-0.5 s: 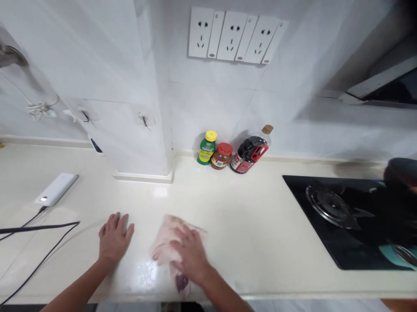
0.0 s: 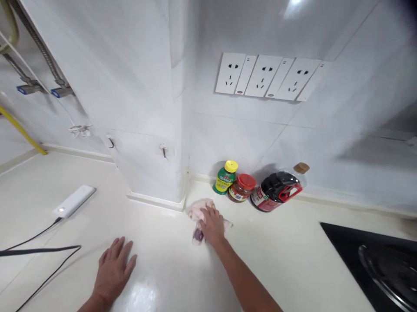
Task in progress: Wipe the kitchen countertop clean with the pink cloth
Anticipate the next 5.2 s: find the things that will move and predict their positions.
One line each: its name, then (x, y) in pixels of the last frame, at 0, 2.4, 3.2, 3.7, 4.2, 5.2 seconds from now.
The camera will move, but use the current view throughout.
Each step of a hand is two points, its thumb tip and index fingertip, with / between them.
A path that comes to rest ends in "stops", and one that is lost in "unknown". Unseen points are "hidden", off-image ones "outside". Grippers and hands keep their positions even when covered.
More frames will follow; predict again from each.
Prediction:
pink cloth: (207, 219) (171, 268) outside (192, 286) (271, 244) (316, 236)
right hand: (203, 221)/(201, 210) (162, 290)/(162, 263) (246, 273)/(252, 269) outside/(180, 294) (267, 244)/(267, 230) (309, 228)/(319, 222)

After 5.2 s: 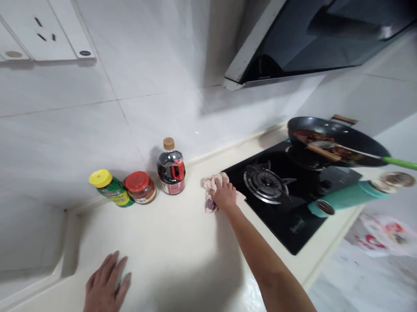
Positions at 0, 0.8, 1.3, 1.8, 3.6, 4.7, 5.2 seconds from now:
pink cloth: (220, 192) (331, 292) outside (250, 301) (252, 245) (285, 286) (242, 233)
left hand: (124, 277)/(126, 260) (126, 272)/(127, 257) (128, 273)/(127, 257) (126, 274)/(127, 259) (115, 309)/(115, 286) outside outside
right hand: (214, 190)/(218, 179) (345, 294)/(341, 276) outside/(218, 303) outside/(245, 283) (239, 243)/(245, 228) (287, 295)/(291, 272) (225, 228)/(233, 213)

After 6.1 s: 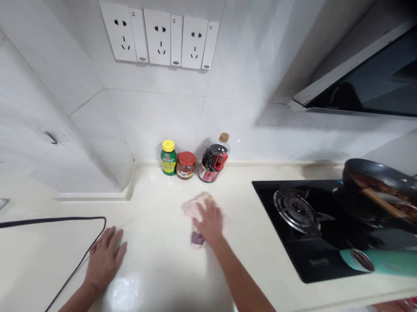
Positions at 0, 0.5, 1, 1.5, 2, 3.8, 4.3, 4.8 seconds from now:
pink cloth: (202, 218) (229, 251) (167, 263) (177, 229) (147, 190) (168, 310) (80, 228) outside
left hand: (121, 244)/(121, 232) (123, 243)/(122, 232) (153, 266)/(156, 248) (201, 248)/(196, 226) (163, 194)/(156, 183) outside/(182, 309) (91, 231)/(85, 219) outside/(47, 301)
right hand: (196, 222)/(199, 207) (214, 244)/(228, 232) (216, 248)/(217, 237) (238, 249)/(239, 240) unknown

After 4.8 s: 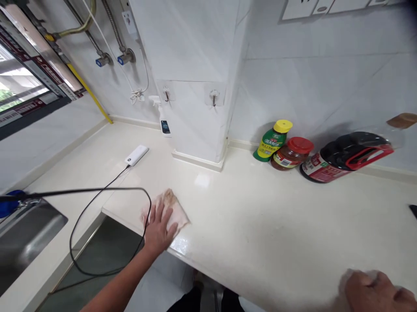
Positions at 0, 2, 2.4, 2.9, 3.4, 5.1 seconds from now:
pink cloth: (166, 217) (195, 240) (188, 242) (188, 238) (278, 286) outside
left hand: (174, 224)/(172, 210) (197, 259)/(200, 240) (173, 251)/(187, 245) (185, 247)/(197, 237) (281, 296)/(297, 288) (303, 229)/(302, 211)
right hand: (366, 271)/(376, 272) (366, 274)/(371, 270) (365, 273)/(371, 270) (370, 272)/(376, 268) (368, 271)/(371, 264) outside

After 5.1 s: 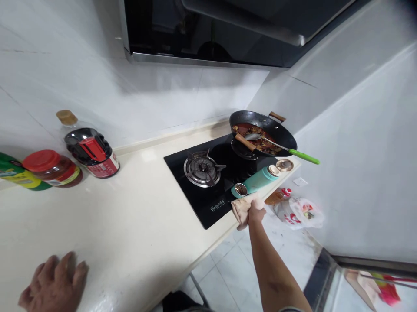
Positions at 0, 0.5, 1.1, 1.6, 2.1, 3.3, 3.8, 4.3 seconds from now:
pink cloth: (246, 209) (211, 262) (218, 223) (217, 207) (203, 223) (164, 167) (175, 207) hidden
left hand: (80, 265)/(72, 246) (80, 266)/(71, 247) (77, 266)/(70, 258) (76, 266)/(70, 258) (73, 268)/(69, 260) (71, 274)/(67, 263) (72, 270)/(67, 261) (72, 270)/(68, 261)
right hand: (253, 200)/(257, 202) (218, 242)/(216, 244) (218, 212)/(226, 203) (211, 196)/(218, 187) (199, 223)/(207, 206) (159, 173)/(163, 166) (171, 217)/(173, 207) unknown

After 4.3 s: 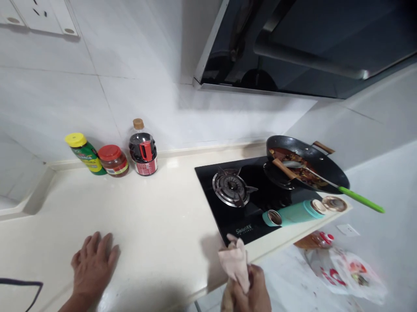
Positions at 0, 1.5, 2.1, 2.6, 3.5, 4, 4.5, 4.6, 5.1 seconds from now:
pink cloth: hidden (244, 225) (220, 267) (290, 269) (212, 252) (198, 214) (183, 170) (175, 170) (151, 213)

